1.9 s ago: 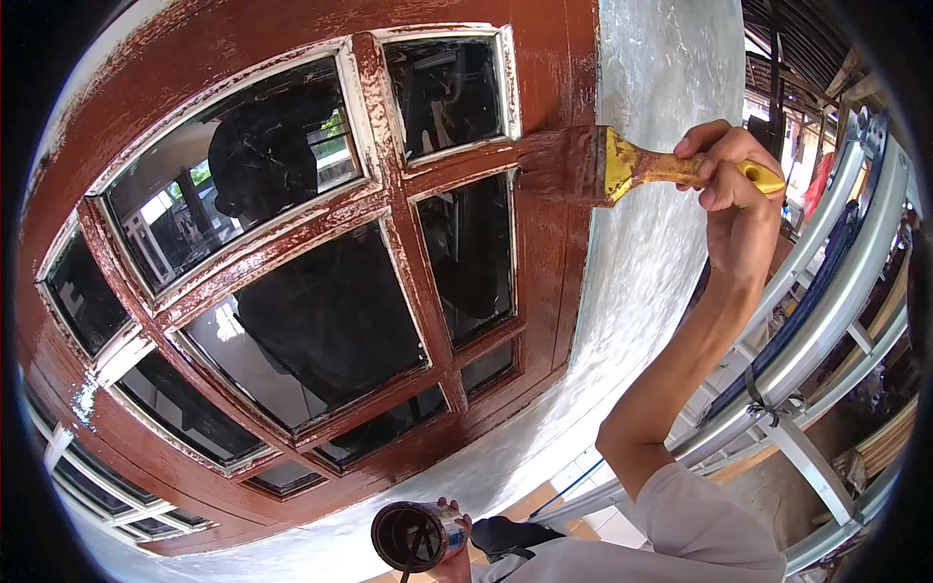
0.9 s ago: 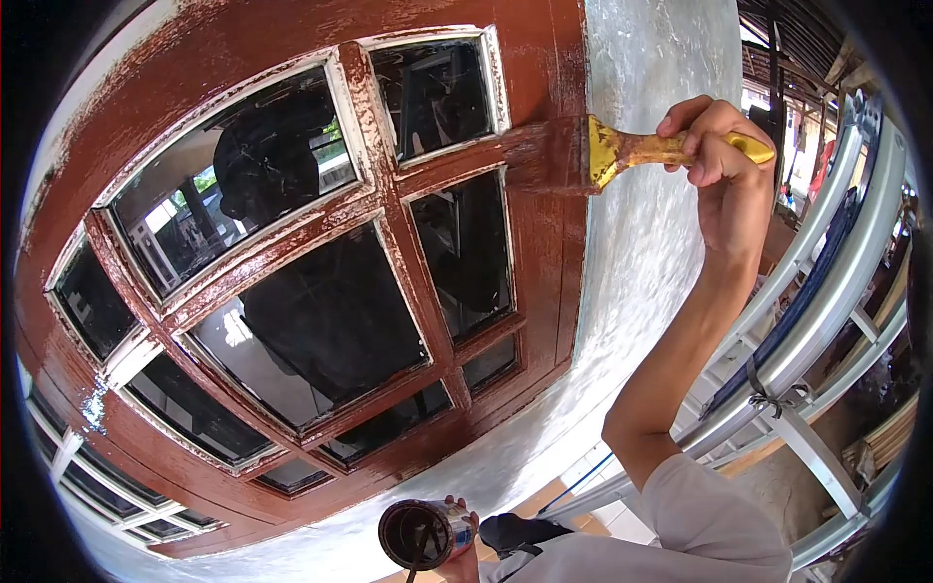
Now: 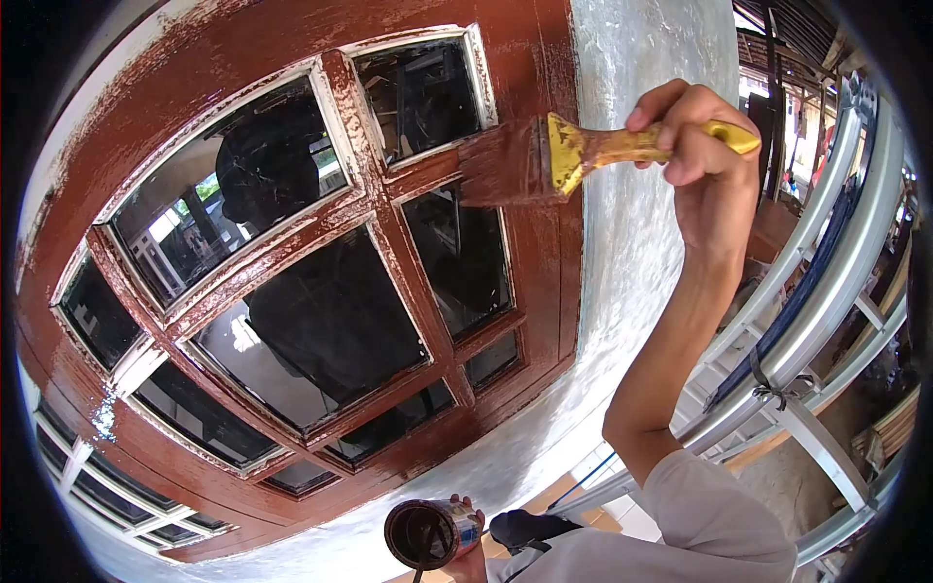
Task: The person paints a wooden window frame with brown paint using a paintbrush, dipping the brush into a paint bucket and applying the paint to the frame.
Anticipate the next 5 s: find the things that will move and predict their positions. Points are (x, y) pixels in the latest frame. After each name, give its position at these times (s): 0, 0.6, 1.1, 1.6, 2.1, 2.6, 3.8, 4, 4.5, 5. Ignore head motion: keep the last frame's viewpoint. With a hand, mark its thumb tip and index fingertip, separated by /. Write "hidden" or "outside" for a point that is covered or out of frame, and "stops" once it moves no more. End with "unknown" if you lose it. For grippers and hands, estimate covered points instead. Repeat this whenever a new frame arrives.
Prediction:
yellow-handled paintbrush: (582, 150) (594, 147) (608, 140) (583, 146) (575, 141) (562, 137) (591, 141) (525, 158) (530, 160) (572, 150)
right hand: (679, 151)/(680, 161) (684, 145)/(683, 152) (695, 136)/(692, 147) (672, 149)/(673, 153) (676, 141)/(667, 138) (673, 125)/(670, 125) (688, 144)/(688, 140) (646, 148)/(639, 141) (643, 151)/(638, 147) (677, 162)/(673, 155)

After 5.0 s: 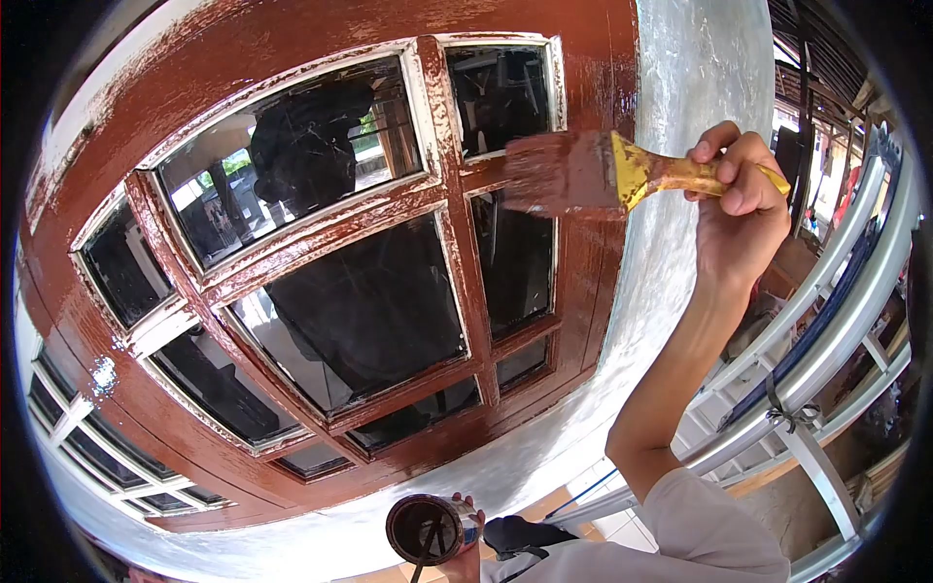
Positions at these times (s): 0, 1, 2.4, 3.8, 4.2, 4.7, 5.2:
yellow-handled paintbrush: (641, 171) (603, 168) (594, 171) (580, 134) (602, 146) (589, 199) (548, 208)
right hand: (731, 194)/(728, 188) (700, 160)/(692, 159) (693, 153)/(686, 159) (695, 200)/(690, 182) (716, 223)/(709, 196) (694, 258)/(688, 227) (639, 297)/(631, 262)

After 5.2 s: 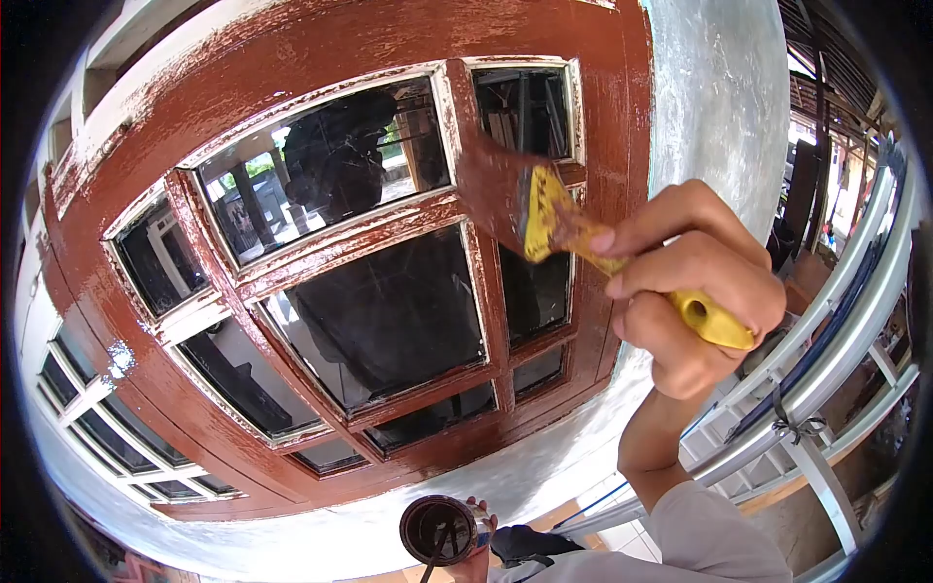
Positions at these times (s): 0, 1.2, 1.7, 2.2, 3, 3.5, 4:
yellow-handled paintbrush: (563, 223) (565, 243) (552, 208) (569, 150) (582, 216) (581, 188) (590, 156)
right hand: (642, 303)/(635, 272) (637, 328)/(627, 302) (621, 299)/(609, 279) (654, 253)/(652, 222) (667, 261)/(664, 253) (668, 248)/(662, 228) (687, 225)/(686, 210)

